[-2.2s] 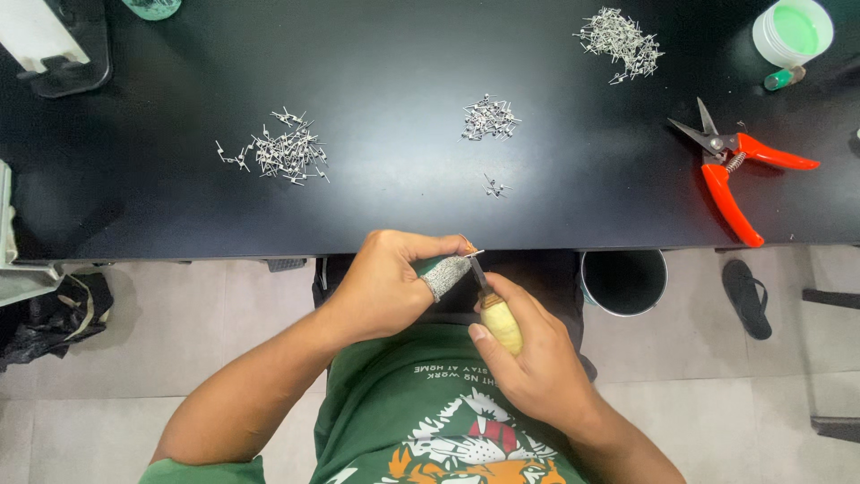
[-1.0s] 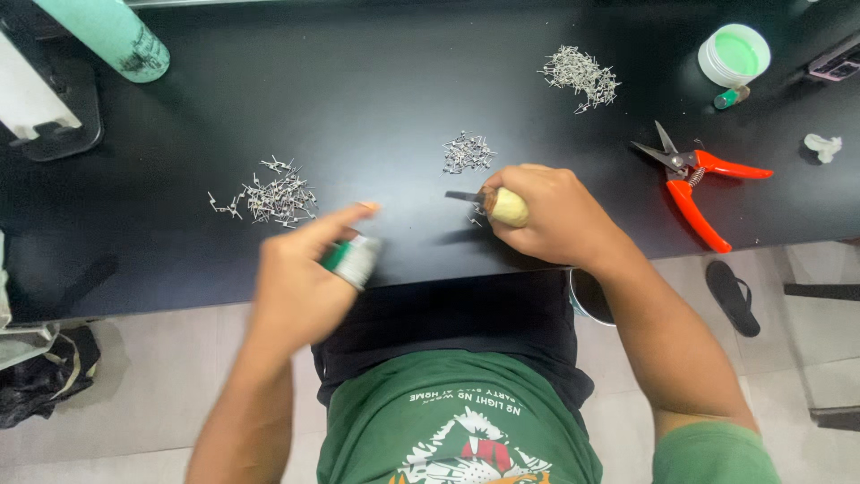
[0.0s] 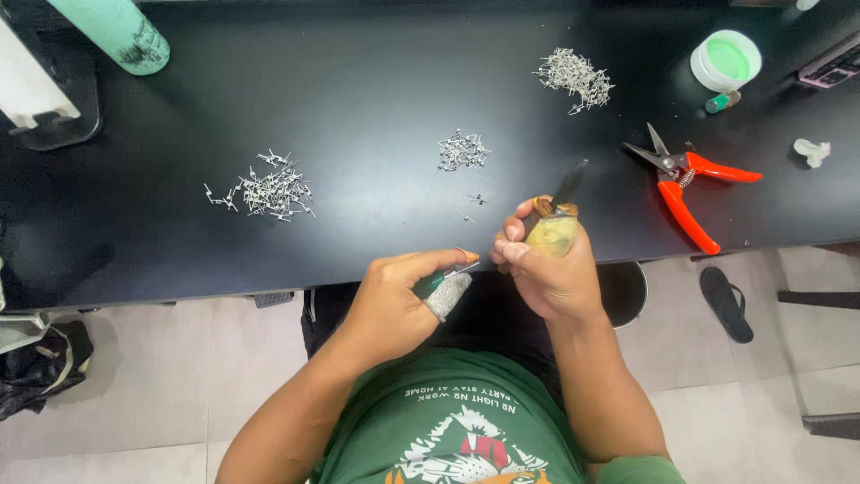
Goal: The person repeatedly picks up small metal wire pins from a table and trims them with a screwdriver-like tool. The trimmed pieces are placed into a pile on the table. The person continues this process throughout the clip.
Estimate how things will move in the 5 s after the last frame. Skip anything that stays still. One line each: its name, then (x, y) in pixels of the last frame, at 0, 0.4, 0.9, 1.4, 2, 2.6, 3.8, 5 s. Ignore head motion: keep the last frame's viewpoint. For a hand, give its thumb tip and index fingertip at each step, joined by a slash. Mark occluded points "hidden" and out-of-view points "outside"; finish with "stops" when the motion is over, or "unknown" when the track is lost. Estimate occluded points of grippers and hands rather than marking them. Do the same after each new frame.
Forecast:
trimming tool with pale yellow handle: (555, 219) (556, 243) (541, 250) (496, 311) (495, 312) (495, 311) (490, 316) (490, 320)
green-handled pin holder: (433, 282) (447, 285) (430, 282) (416, 279) (424, 282) hidden (412, 287) (426, 312)
small metal wire pin: (490, 231) (492, 261) (482, 261) (452, 253) (462, 259) (465, 252) (454, 265) (444, 274)
left hand: (462, 280)/(470, 259) (471, 274)/(481, 262) (451, 270)/(476, 264) (450, 277)/(457, 248) (441, 284)/(462, 256) (430, 291)/(457, 252) (432, 290)/(456, 267) (445, 290)/(439, 274)
right hand: (500, 249)/(519, 213) (497, 259)/(521, 229) (483, 267)/(505, 235) (474, 327)/(477, 277) (479, 323)/(482, 276) (483, 323)/(486, 273) (475, 335)/(472, 284) (475, 334)/(470, 289)

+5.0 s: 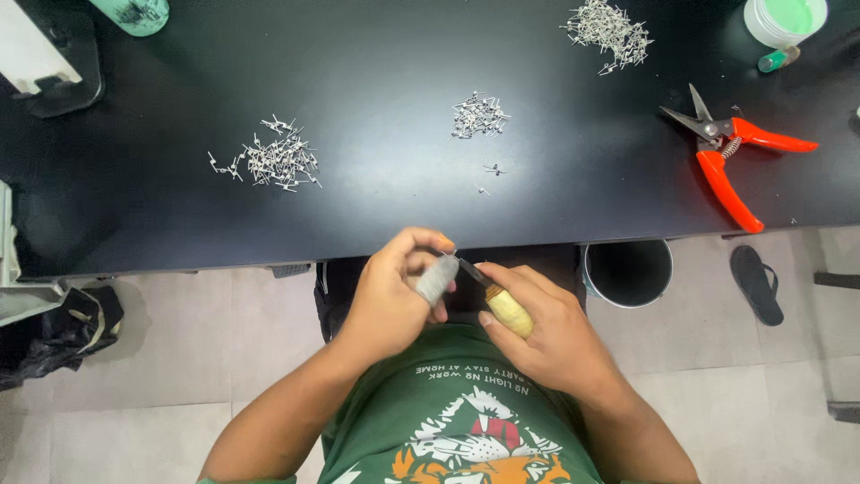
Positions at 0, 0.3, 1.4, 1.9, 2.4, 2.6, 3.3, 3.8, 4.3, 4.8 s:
trimming tool with pale yellow handle: (500, 301) (499, 303) (513, 340) (511, 328) (564, 204) (504, 197) (602, 164) (577, 242) (519, 290) (502, 298)
green-handled pin holder: (433, 291) (436, 296) hidden hidden (301, 216) (262, 201) (370, 244) (467, 288) (428, 265) (425, 269)
small metal wire pin: (453, 251) (451, 267) (436, 370) (431, 362) hidden hidden hidden hidden hidden hidden
small metal wire pin: (482, 191) (482, 191) (482, 191) (482, 191) (482, 191) (487, 201) (501, 236) (512, 260) (469, 235) (466, 242)
left hand: (454, 269)/(447, 251) (450, 261)/(457, 253) (426, 368)/(419, 373) (417, 355)/(399, 369) (320, 182)/(305, 160) (277, 172)/(260, 166) (398, 225)/(405, 209) (488, 277)/(504, 264) (466, 264)/(470, 239) (461, 267)/(466, 241)
right hand: (484, 315)/(480, 268) (482, 314)/(480, 266) (513, 334)/(484, 336) (501, 334)/(486, 317) (524, 217)/(540, 174) (492, 206)/(497, 181) (541, 186)/(568, 145) (514, 258)/(538, 227) (497, 308)/(505, 241) (482, 309)/(484, 259)

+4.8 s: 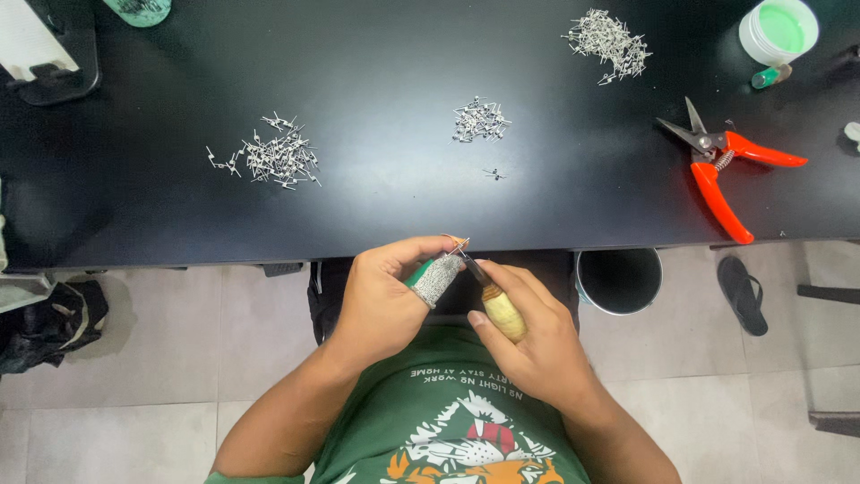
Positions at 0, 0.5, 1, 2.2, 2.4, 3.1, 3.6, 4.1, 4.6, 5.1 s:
trimming tool with pale yellow handle: (496, 302) (496, 300) (495, 306) (490, 307) (489, 312) (554, 278) (506, 180) (527, 148) (518, 151) (569, 232)
green-handled pin holder: (421, 272) (417, 274) (412, 277) (414, 259) (412, 261) (404, 252) (273, 194) (402, 216) (408, 216) (456, 262)
left hand: (456, 271)/(461, 245) (436, 246)/(453, 236) (439, 264)/(459, 249) (426, 265)/(464, 246) (439, 266)/(462, 247) (432, 252)/(448, 239) (284, 190)/(276, 147) (426, 213)/(437, 187) (427, 213)/(438, 188) (487, 259)/(500, 243)
right hand: (476, 313)/(479, 264) (480, 313)/(483, 262) (477, 316)/(481, 267) (472, 321)/(475, 269) (470, 327)/(474, 273) (525, 295)/(536, 240) (497, 191)/(492, 169) (505, 174)/(510, 141) (485, 168)/(495, 139) (507, 247)/(530, 216)

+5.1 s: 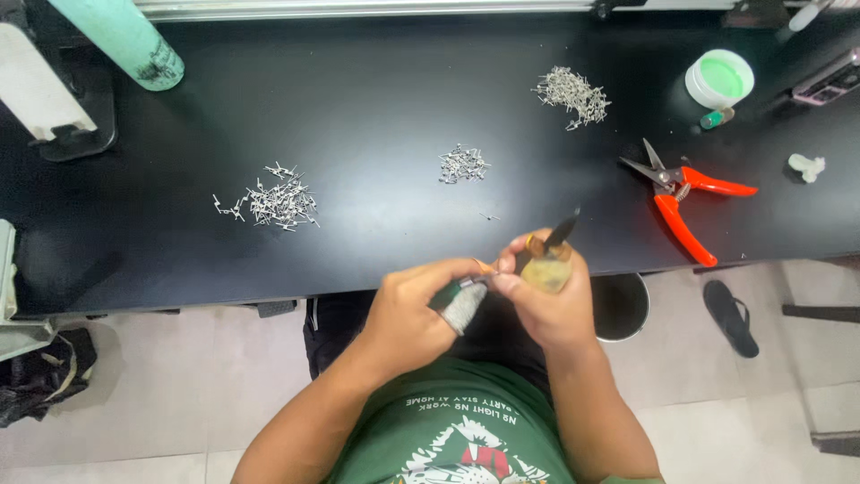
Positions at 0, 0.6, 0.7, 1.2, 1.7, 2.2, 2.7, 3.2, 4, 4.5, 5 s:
trimming tool with pale yellow handle: (550, 261) (515, 302) (504, 324) (491, 336) (490, 330) (491, 326) (491, 327) stops
green-handled pin holder: (447, 292) (428, 304) (417, 301) (420, 308) (415, 302) (411, 296) (412, 299) (414, 301) (420, 314) (423, 322) (422, 299)
small metal wire pin: (490, 276) (475, 291) (457, 276) (456, 284) (460, 270) (458, 275) (460, 274) (453, 276) (455, 278) (450, 289) (452, 287)
left hand: (476, 288)/(487, 272) (463, 300)/(476, 283) (455, 297)/(460, 275) (451, 308)/(459, 283) (432, 285)/(454, 270) (454, 292)/(468, 281) (408, 297)/(451, 272) (423, 305)/(451, 275) (425, 303)/(446, 291) (442, 290)/(450, 286) (453, 276)/(453, 280)
right hand: (494, 276)/(514, 247) (486, 323)/(509, 258) (485, 339)/(490, 278) (472, 347)/(473, 299) (473, 344)/(475, 296) (472, 337)/(472, 292) (476, 342)/(475, 294) (479, 347)/(474, 299) (477, 347)/(472, 297) (476, 350)/(473, 306) (483, 342)/(487, 291)

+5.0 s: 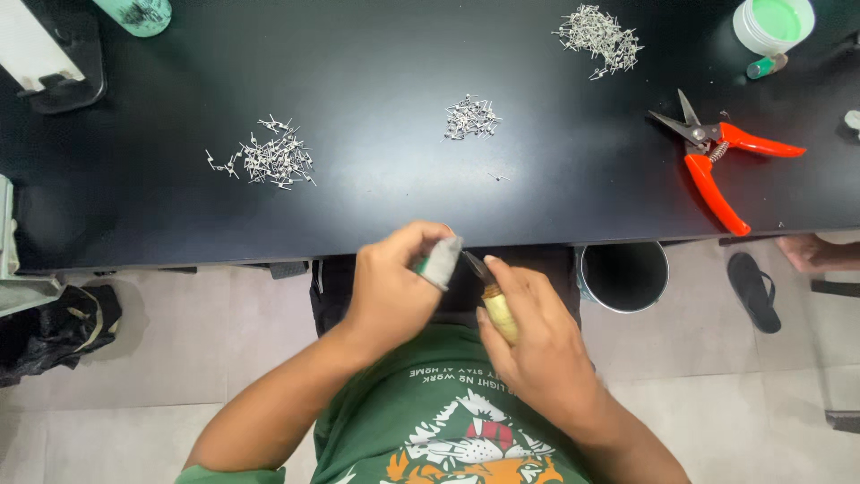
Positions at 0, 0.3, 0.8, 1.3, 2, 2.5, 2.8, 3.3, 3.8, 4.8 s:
trimming tool with pale yellow handle: (496, 302) (512, 304) (501, 303) (500, 305) (492, 304) (497, 303) (497, 301) (501, 301) (492, 308) (503, 342)
green-handled pin holder: (421, 265) (422, 284) (409, 264) (412, 268) (416, 273) (418, 270) (419, 271) (426, 287) (433, 302) hidden
small metal wire pin: (454, 254) (455, 253) (458, 245) (466, 246) (462, 252) (462, 249) (459, 248) (459, 248) (449, 283) (423, 380)
left hand: (454, 242)/(455, 247) (434, 265)/(454, 264) (450, 265)/(460, 252) (428, 273)/(463, 246) (439, 275)/(468, 266) (442, 274)/(465, 255) (448, 272)/(464, 252) (427, 272)/(453, 255) (444, 258)/(449, 266) (409, 379)/(402, 387)
right hand: (484, 311)/(491, 259) (493, 317)/(498, 265) (482, 316)/(483, 266) (483, 317)/(485, 266) (476, 320)/(477, 274) (479, 318)/(478, 268) (479, 315)/(477, 266) (481, 317)/(479, 266) (480, 319)/(475, 273) (498, 333)/(469, 337)

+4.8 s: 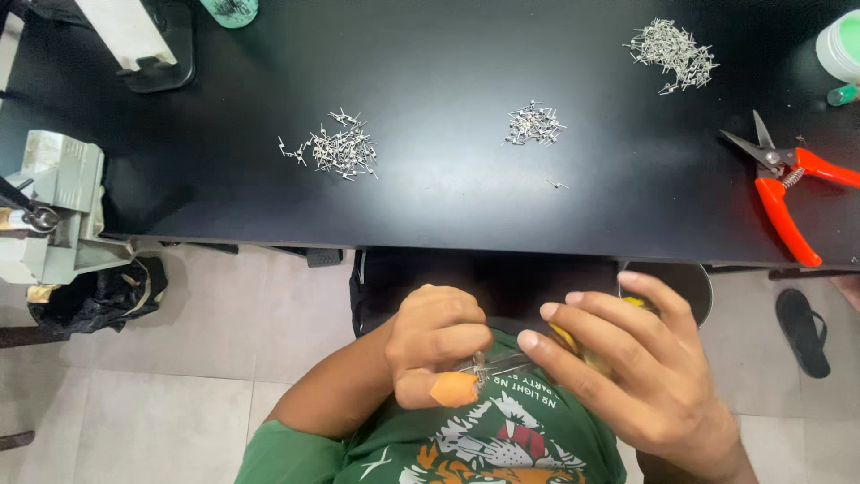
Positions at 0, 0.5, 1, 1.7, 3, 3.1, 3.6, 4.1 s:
trimming tool with pale yellow handle: (562, 344) (560, 344) (544, 331) (561, 178) (564, 277) (553, 292) (543, 301) (542, 298)
green-handled pin holder: hidden hidden hidden (320, 169) (471, 253) (466, 255) (470, 264) hidden
small metal wire pin: (558, 186) (558, 186) (558, 186) hidden (512, 230) (507, 230) (512, 245) (515, 232)
left hand: (466, 370)/(458, 376) (474, 356)/(462, 362) (465, 351)/(451, 349) (339, 154)/(333, 131) (505, 260)/(517, 234) (505, 259)/(511, 236) (507, 266)/(516, 241) (485, 239)/(509, 224)
right hand: (556, 335)/(529, 336) (549, 339)/(526, 335) (570, 331)/(550, 312) (560, 195)/(564, 170) (540, 292)/(559, 223) (535, 308)/(541, 248) (522, 309)/(529, 261) (522, 310)/(529, 261)

